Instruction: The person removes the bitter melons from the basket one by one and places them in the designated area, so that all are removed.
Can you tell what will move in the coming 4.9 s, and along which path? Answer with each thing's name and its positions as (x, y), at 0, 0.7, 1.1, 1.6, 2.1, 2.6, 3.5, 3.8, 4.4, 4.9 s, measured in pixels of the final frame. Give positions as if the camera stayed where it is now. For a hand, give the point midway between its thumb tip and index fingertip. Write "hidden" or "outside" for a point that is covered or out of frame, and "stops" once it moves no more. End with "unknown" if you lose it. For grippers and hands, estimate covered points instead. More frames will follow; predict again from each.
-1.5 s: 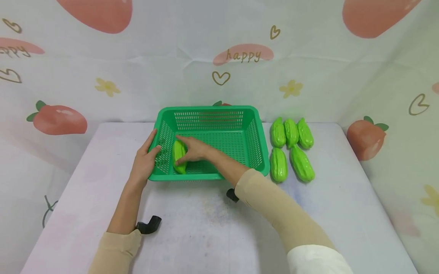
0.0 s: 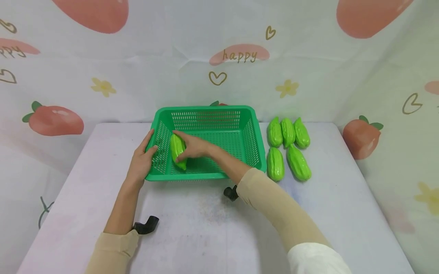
green bitter melon: (178, 151) (182, 144) (186, 142) (196, 141) (208, 139) (221, 135) (250, 135) (261, 138) (278, 139) (292, 141)
right hand: (171, 145) (175, 138) (179, 136) (190, 136) (202, 134) (217, 130) (248, 130) (259, 133) (278, 135) (294, 137)

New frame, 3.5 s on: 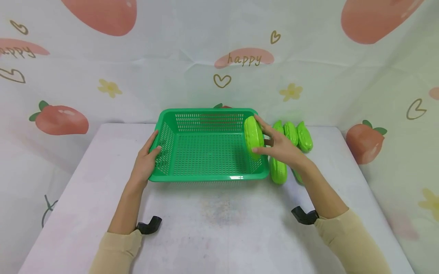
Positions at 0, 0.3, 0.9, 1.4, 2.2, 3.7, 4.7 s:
green bitter melon: (254, 137) (265, 140) (282, 141) (296, 144) (314, 153) (317, 166) (312, 168)
right hand: (252, 132) (263, 135) (282, 138) (297, 140) (316, 148) (319, 161) (316, 163)

